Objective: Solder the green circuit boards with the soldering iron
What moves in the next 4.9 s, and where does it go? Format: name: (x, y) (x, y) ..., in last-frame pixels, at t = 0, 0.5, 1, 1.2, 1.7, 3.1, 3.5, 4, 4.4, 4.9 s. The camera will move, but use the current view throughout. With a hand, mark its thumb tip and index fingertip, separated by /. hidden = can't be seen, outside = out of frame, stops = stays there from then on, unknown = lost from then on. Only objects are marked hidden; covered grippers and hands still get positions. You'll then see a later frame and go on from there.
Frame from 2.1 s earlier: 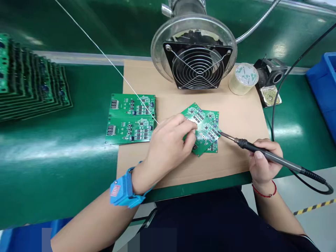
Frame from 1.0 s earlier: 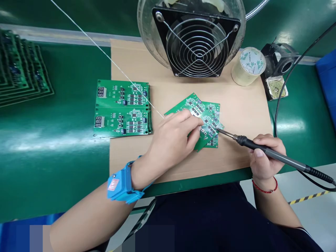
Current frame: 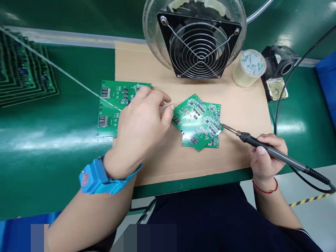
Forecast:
soldering iron: (272, 151) (274, 150) (276, 146) (276, 146) (274, 145) (267, 145) (266, 145) (265, 146) (265, 146) (268, 146)
solder wire: (89, 90) (70, 79) outside outside (91, 31) (129, 63) (128, 64) (134, 68) (134, 68) (98, 62)
green circuit board: (196, 122) (201, 125) (151, 115) (126, 109) stops
green circuit board: (212, 127) (212, 127) (212, 127) (212, 127) (203, 124) (195, 129) (194, 129) (192, 128) (191, 128) (192, 130)
left hand: (170, 106)/(172, 106) (180, 115)/(176, 116) unknown
right hand: (256, 147)/(258, 142) (263, 147)/(264, 141) (269, 145)/(272, 140) (268, 145)/(270, 140) (264, 143)/(267, 138) (247, 140)/(247, 135) (247, 140)/(247, 135) (246, 141)/(246, 137) (245, 142)/(244, 137) (248, 141)/(249, 135)

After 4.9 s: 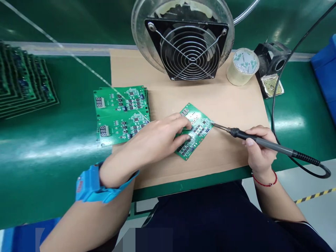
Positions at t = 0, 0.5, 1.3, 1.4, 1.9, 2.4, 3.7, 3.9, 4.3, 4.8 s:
soldering iron: (264, 143) (264, 141) (266, 141) (266, 141) (254, 141) (246, 146) (268, 137) stops
solder wire: (92, 70) (84, 73) (67, 65) (60, 64) (86, 47) (98, 47) (112, 76) (116, 76) (118, 77) (122, 79)
green circuit board: (189, 131) (190, 130) (196, 131) (200, 123) stops
left hand: (184, 134)/(188, 132) (196, 134)/(196, 133) (182, 117)/(177, 110) (180, 117)/(176, 108) (208, 136)/(212, 141) (221, 145)/(220, 146) (188, 121)/(195, 123) (193, 124)/(199, 125) (194, 125)/(200, 127) (201, 128)/(204, 129)
right hand: (245, 139)/(245, 133) (247, 138)/(248, 132) (250, 137)/(252, 131) (251, 137)/(252, 132) (236, 138)/(237, 126) (228, 142)/(226, 132) (249, 134)/(249, 130) stops

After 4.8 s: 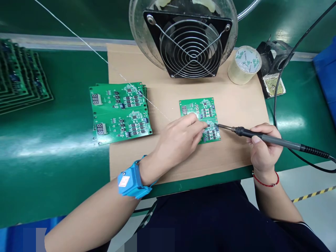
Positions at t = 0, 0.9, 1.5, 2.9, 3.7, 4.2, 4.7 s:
soldering iron: (270, 139) (267, 135) (271, 137) (251, 130) (255, 131) (258, 133) (258, 133)
solder wire: (120, 75) (68, 66) (67, 59) (103, 73) (116, 73) (118, 71) (132, 71)
green circuit board: (200, 120) (199, 123) (205, 124) (202, 128) stops
left hand: (202, 127)/(204, 128) (185, 121)/(184, 112) (184, 120)/(179, 117) (181, 111)/(189, 114) (192, 115)/(196, 119) (191, 115)/(197, 119) (200, 119)/(204, 122)
right hand: (252, 136)/(252, 132) (252, 132)/(253, 127) (256, 134)/(258, 128) (233, 128)/(234, 122) (237, 129)/(237, 124) (239, 129)/(239, 124) (239, 130)/(239, 126)

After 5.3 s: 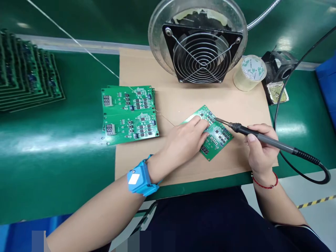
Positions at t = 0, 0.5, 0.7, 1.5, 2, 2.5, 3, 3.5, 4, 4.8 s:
soldering iron: (265, 139) (264, 139) (258, 141) (260, 139) (270, 156) (266, 155) (266, 155) (270, 158) (270, 158) (274, 160)
solder wire: (110, 71) (86, 68) hidden hidden (107, 72) (126, 94) (136, 94) (143, 96) (145, 97) (151, 94)
green circuit board: (207, 132) (203, 127) stops
left hand: (204, 132)/(204, 130) (191, 117)/(194, 118) (198, 126)/(205, 130) (201, 127)/(202, 133) (189, 122)/(195, 124) (186, 121)/(193, 124) (196, 126)/(200, 127) (199, 128)/(202, 131) (201, 129)/(203, 132) (208, 134)/(207, 137)
right hand: (247, 135)/(248, 129) (245, 135)/(247, 128) (238, 137)/(240, 124) (241, 133)/(244, 119) (255, 151)/(257, 144) (248, 150)/(250, 145) (248, 150)/(250, 144) (253, 152)/(253, 148) (252, 152)/(252, 147) (256, 154)/(255, 150)

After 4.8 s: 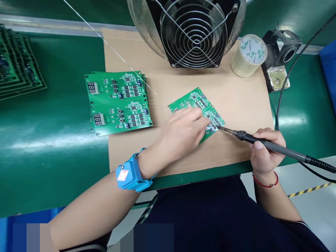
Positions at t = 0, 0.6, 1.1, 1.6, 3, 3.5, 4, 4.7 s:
soldering iron: (273, 146) (276, 148) (291, 100) (284, 94) (326, 88) (320, 68) stops
solder wire: (131, 68) (141, 65) outside outside outside stops
green circuit board: (197, 116) (197, 116) (199, 117) (206, 121) (119, 99) (140, 118) hidden hidden
small stack of green circuit boards: (119, 103) (119, 103) (119, 103) (119, 103) (118, 102) (140, 120) (179, 127) (176, 124)
left hand: (205, 123)/(204, 127) (202, 115)/(201, 120) (184, 107)/(179, 88) (191, 116)/(183, 109) (123, 96)/(103, 92) (138, 116)/(121, 99) (180, 139)/(158, 112) (176, 152)/(135, 89)
right hand: (255, 142)/(254, 139) (257, 143)/(257, 137) (264, 99)/(272, 79) (261, 101)/(266, 84) (305, 90)/(298, 89) (284, 85)/(285, 77) (189, 141)/(195, 109) (180, 144)/(202, 95)

